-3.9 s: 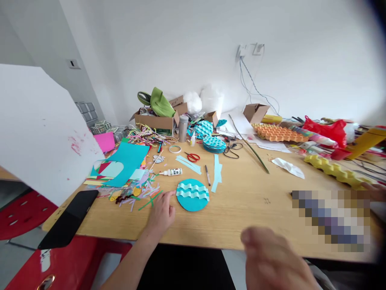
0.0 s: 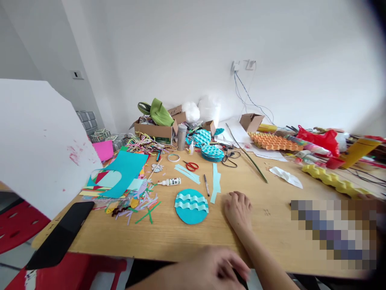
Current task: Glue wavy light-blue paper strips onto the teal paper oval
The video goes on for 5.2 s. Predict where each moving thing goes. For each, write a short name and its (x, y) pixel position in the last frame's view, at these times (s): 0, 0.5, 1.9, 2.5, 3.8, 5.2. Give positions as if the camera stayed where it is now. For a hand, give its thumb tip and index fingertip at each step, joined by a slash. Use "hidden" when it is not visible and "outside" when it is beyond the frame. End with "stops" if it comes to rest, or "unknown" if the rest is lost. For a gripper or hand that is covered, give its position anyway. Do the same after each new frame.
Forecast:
white glue bottle: (171, 182) (171, 182) (171, 182) (198, 163) (206, 162) (206, 162)
teal paper oval with wavy strips: (192, 206) (192, 206) (192, 206) (192, 206) (192, 205) (184, 195)
left hand: (236, 274)/(235, 257) (174, 202)/(174, 193) (161, 180)/(162, 169) (164, 179)/(165, 169) (182, 222)/(183, 185) (178, 210)/(175, 178)
right hand: (230, 200)/(231, 195) (229, 199)/(230, 193) (194, 182)/(193, 177) (199, 168)/(199, 164) (206, 186)/(208, 181) (195, 174)/(195, 173)

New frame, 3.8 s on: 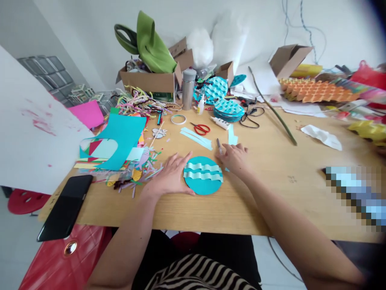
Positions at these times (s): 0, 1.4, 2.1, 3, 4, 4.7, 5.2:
white glue bottle: (221, 123) (221, 123) hidden (240, 148) (216, 154) (211, 158) (204, 161)
teal paper oval with wavy strips: (203, 176) (193, 165) stops
left hand: (193, 194)/(193, 155) (187, 182)/(181, 146) (190, 181)/(183, 147) (190, 181)/(184, 149) stops
right hand: (219, 153)/(221, 147) (206, 140)/(205, 138) (211, 119)/(212, 119) (250, 146)/(248, 148) (218, 150)/(218, 151) (206, 160)/(214, 155) (198, 165)/(204, 159)

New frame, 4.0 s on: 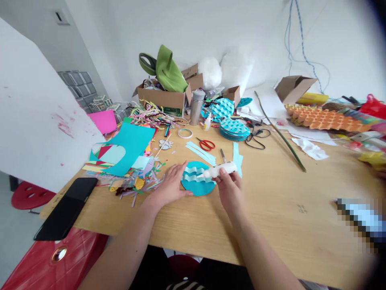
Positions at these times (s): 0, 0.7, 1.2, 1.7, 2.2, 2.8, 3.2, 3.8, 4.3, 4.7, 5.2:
white glue bottle: (220, 171) (215, 175) (207, 177) (205, 176) stops
right hand: (221, 168)/(221, 168) (209, 176)/(217, 172) (201, 180)/(208, 175) (199, 179)/(205, 174) (198, 179)/(204, 174) stops

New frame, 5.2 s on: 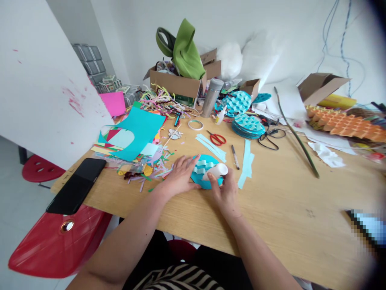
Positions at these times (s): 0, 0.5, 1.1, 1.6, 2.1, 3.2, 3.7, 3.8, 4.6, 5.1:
white glue bottle: (216, 172) (217, 171) (216, 172) (216, 171) (217, 172) (217, 172) (222, 170) (222, 170) (224, 170) (234, 175)
right hand: (211, 174)/(216, 171) (211, 174)/(216, 170) (211, 174)/(216, 169) (211, 174)/(217, 170) (211, 174)/(216, 170) (212, 174)/(217, 170) (217, 171)/(222, 168) (217, 171)/(222, 168) (219, 171)/(224, 168) (227, 175)/(233, 172)

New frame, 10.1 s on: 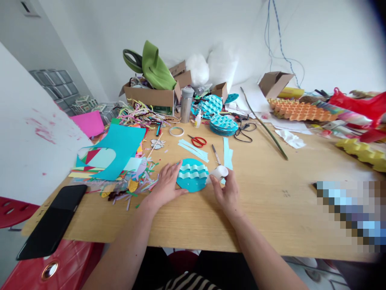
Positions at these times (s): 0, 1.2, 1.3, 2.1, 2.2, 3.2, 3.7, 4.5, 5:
white glue bottle: (218, 174) (219, 173) (218, 173) (206, 168) (200, 169) (188, 174) stops
right hand: (212, 177)/(217, 173) (212, 176)/(217, 173) (212, 176)/(217, 173) (200, 171)/(207, 167) (196, 172)/(201, 167) (183, 178)/(188, 171) stops

